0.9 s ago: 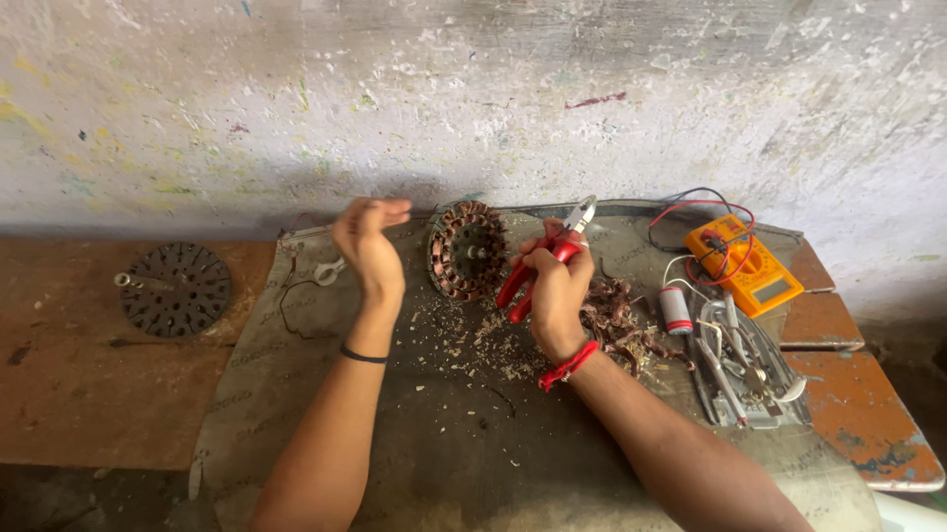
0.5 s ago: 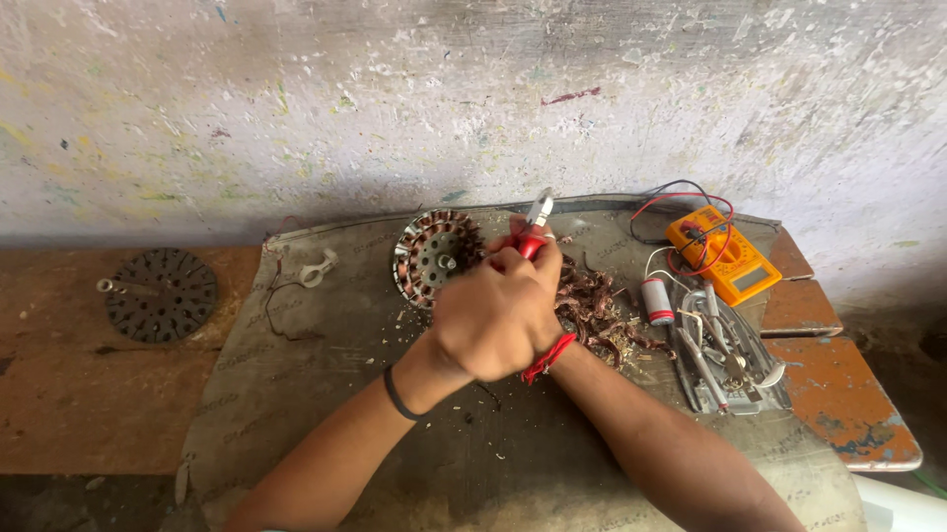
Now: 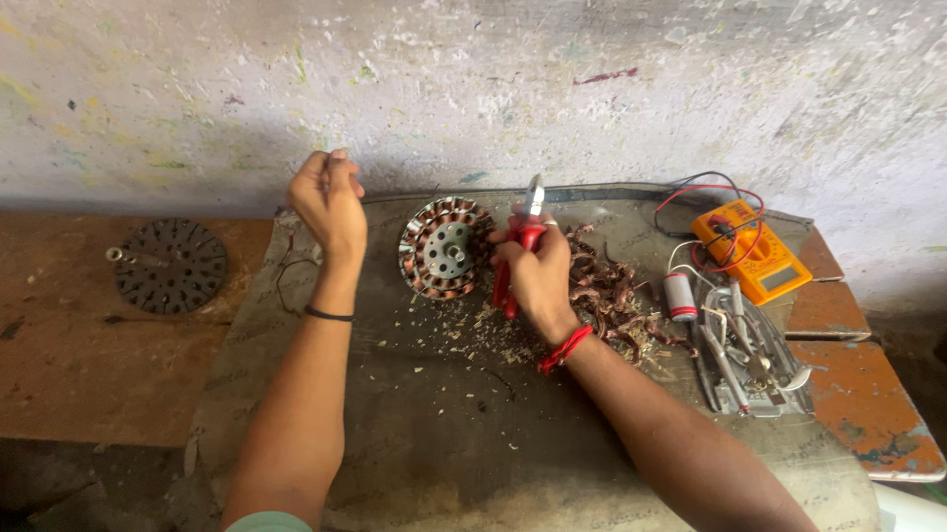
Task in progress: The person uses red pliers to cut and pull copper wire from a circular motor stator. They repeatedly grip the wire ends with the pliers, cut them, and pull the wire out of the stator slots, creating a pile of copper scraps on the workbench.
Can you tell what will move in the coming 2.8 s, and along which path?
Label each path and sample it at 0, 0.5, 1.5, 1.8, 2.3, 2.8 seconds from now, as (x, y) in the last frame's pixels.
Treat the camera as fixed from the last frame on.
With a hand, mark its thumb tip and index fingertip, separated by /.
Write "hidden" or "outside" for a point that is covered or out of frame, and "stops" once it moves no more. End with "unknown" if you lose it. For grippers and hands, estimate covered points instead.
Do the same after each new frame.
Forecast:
left hand: (338, 150)/(354, 171) (375, 163)/(392, 187) (388, 167)/(399, 188) (396, 174)/(391, 156) (367, 159)/(398, 159) (393, 181)/(393, 166)

